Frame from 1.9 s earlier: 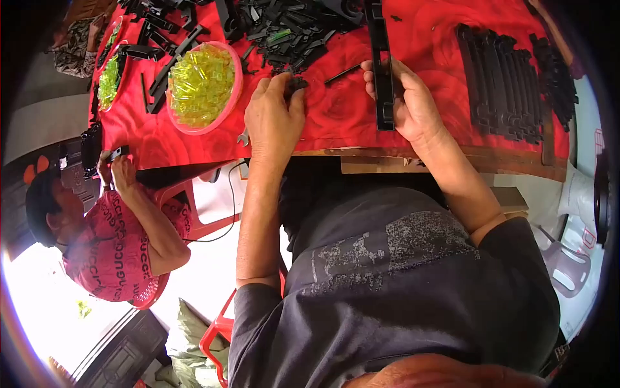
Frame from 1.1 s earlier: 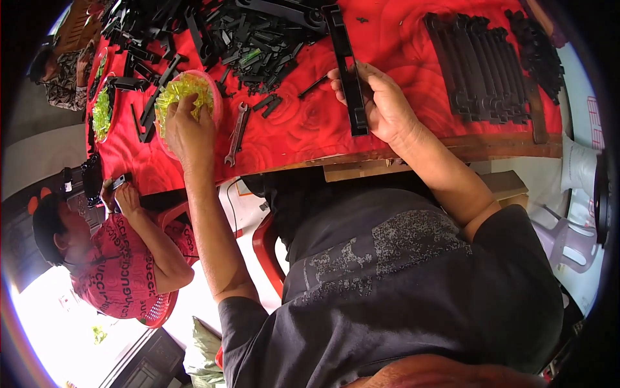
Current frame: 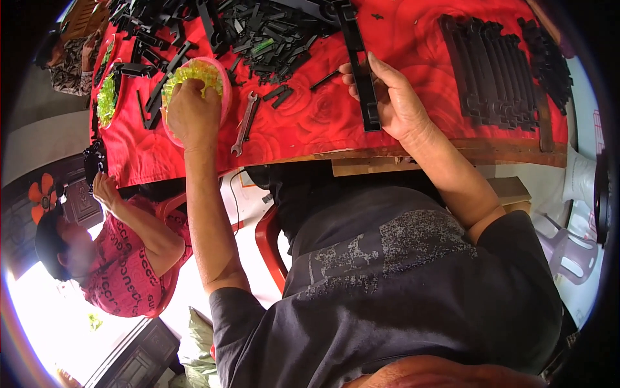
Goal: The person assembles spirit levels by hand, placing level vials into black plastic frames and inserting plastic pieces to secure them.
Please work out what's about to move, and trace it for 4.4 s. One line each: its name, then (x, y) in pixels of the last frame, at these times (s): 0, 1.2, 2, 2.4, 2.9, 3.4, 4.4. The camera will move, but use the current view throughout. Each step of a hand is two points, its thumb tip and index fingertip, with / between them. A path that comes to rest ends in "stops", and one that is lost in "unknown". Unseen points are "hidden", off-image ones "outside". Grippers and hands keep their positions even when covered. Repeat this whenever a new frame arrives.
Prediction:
yellow-green level vial: hidden (312, 60) (349, 67) (346, 66) hidden hidden (353, 52)
left hand: (205, 88)/(198, 85) (294, 58)/(298, 47) (342, 50)/(344, 47) (341, 53)/(340, 47) (348, 56)/(343, 50) (346, 68)/(342, 43) (352, 78)/(353, 49)
right hand: (374, 53)/(349, 64) (368, 56)/(344, 61) (371, 55)/(345, 66) (358, 62)/(341, 67) (359, 65)/(343, 68) (359, 61)/(341, 60) (363, 59)/(347, 46)

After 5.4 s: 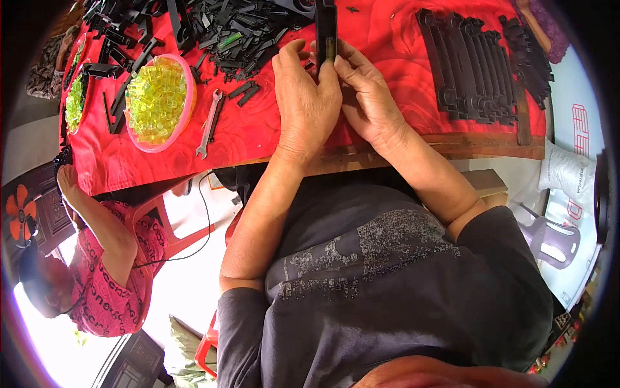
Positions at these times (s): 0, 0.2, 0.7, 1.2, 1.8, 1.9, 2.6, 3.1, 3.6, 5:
black plastic spirit level frame: (326, 50) (327, 51) (336, 59) (337, 59) (335, 59) (335, 59) (334, 60) (334, 68) stops
yellow-green level vial: (330, 48) (331, 50) (337, 64) hidden hidden hidden hidden hidden hidden (342, 71)
left hand: (328, 64)/(305, 48) (325, 64)/(313, 56) (333, 70)/(323, 63) (340, 64)/(333, 73) (340, 66)/(332, 77) (339, 66)/(330, 76) (337, 67)/(329, 68) (334, 82)/(329, 75) (336, 73)/(330, 71) (349, 93)/(331, 59)
right hand: (337, 57)/(324, 42) (344, 50)/(331, 40) (361, 38)/(338, 38) (356, 40)/(334, 40) (350, 44)/(329, 47) (349, 44)/(328, 47) (345, 47)/(330, 51) (347, 45)/(327, 53) (347, 45)/(329, 54) (358, 41)/(333, 47)

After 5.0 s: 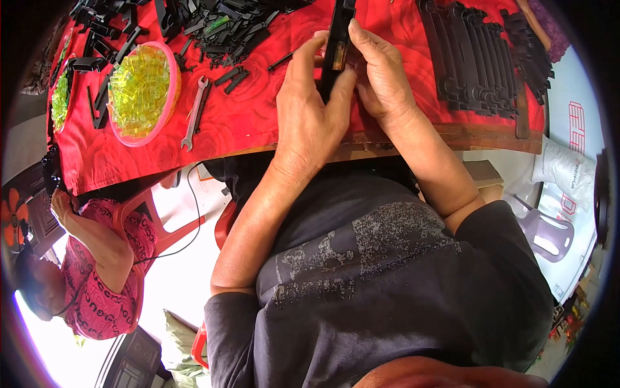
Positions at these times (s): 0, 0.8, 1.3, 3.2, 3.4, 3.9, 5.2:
black plastic spirit level frame: (336, 52) (337, 44) (335, 40) (333, 41) (329, 41) (322, 51) (333, 45)
left hand: (347, 79)/(329, 43) (341, 87)/(340, 46) (341, 87)/(336, 45) (333, 86)/(335, 43) (332, 86)/(328, 48) (333, 86)/(323, 67) (341, 87)/(337, 46)
right hand: (358, 24)/(330, 30) (355, 23)/(331, 30) (354, 23)/(329, 29) (347, 25)/(325, 30) (337, 31)/(317, 33) (335, 31)/(315, 33) (356, 27)/(314, 32)

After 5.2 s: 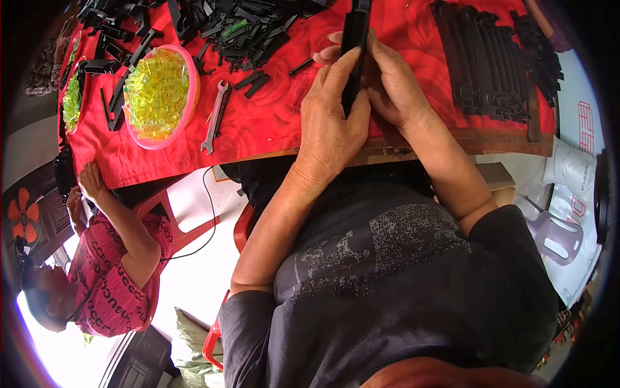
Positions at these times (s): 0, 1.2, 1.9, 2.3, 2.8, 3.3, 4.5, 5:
black plastic spirit level frame: (353, 50) (361, 55) (372, 58) (372, 57) (366, 54) (365, 57) (366, 60) (362, 62)
small black plastic insert strip: (257, 85) (257, 85) (257, 85) (257, 85) (260, 85) (266, 92) (280, 96) (303, 77)
left hand: (361, 93)/(357, 52) (367, 92)/(366, 70) (237, 80)/(234, 76) (244, 90)/(241, 87) (255, 93)/(247, 90) (257, 97)/(248, 97) (275, 101)/(269, 100) (291, 82)/(288, 76)
right hand: (375, 33)/(333, 36) (387, 34)/(345, 48) (393, 30)/(356, 39) (389, 30)/(353, 38) (385, 29)/(346, 35) (384, 29)/(346, 35) (382, 28)/(343, 35) (377, 31)/(343, 43)

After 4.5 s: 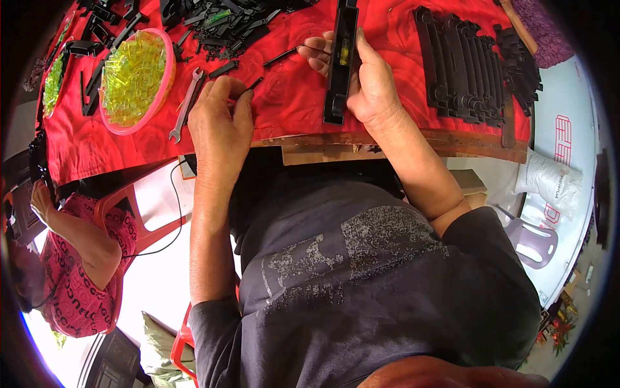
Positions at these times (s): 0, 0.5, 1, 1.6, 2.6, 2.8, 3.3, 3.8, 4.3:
black plastic spirit level frame: (342, 58) (337, 59) (340, 77) (345, 94) (355, 99) stops
yellow-green level vial: (345, 54) (341, 55) (343, 75) (348, 91) hidden hidden hidden hidden hidden
small black plastic insert strip: (252, 86) (278, 69) (298, 62) (322, 70) (349, 91) (352, 93) stops
left hand: (247, 94)/(241, 92) (264, 75)/(262, 69) (284, 62)/(289, 57) (298, 65)/(302, 60) (330, 81)/(327, 58) stops
right hand: (362, 28)/(322, 33) (356, 30)/(321, 40) (349, 45)/(324, 63) (360, 105)/(342, 87) (375, 116)/(356, 89) (375, 114)/(356, 89) (376, 112)/(355, 91) (375, 105)/(354, 93) (377, 105)/(354, 93)

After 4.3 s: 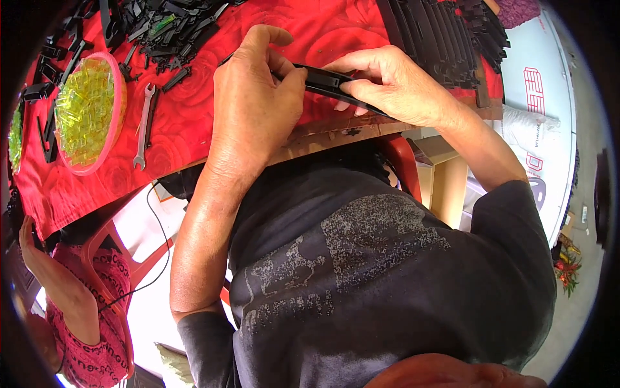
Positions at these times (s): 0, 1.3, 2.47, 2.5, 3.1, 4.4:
black plastic spirit level frame: (324, 82) (311, 84) (308, 76) (308, 75) (296, 50) (328, 53)
left hand: (295, 72)/(286, 46) (289, 71)/(282, 44) (290, 70)/(273, 54) (289, 71)/(271, 58) (306, 67)/(273, 57) (323, 85)/(308, 78)
right hand: (346, 85)/(319, 77) (328, 88)/(306, 74) (327, 85)/(313, 72) (326, 84)/(313, 71) (312, 73)/(304, 60) (346, 31)/(306, 22)

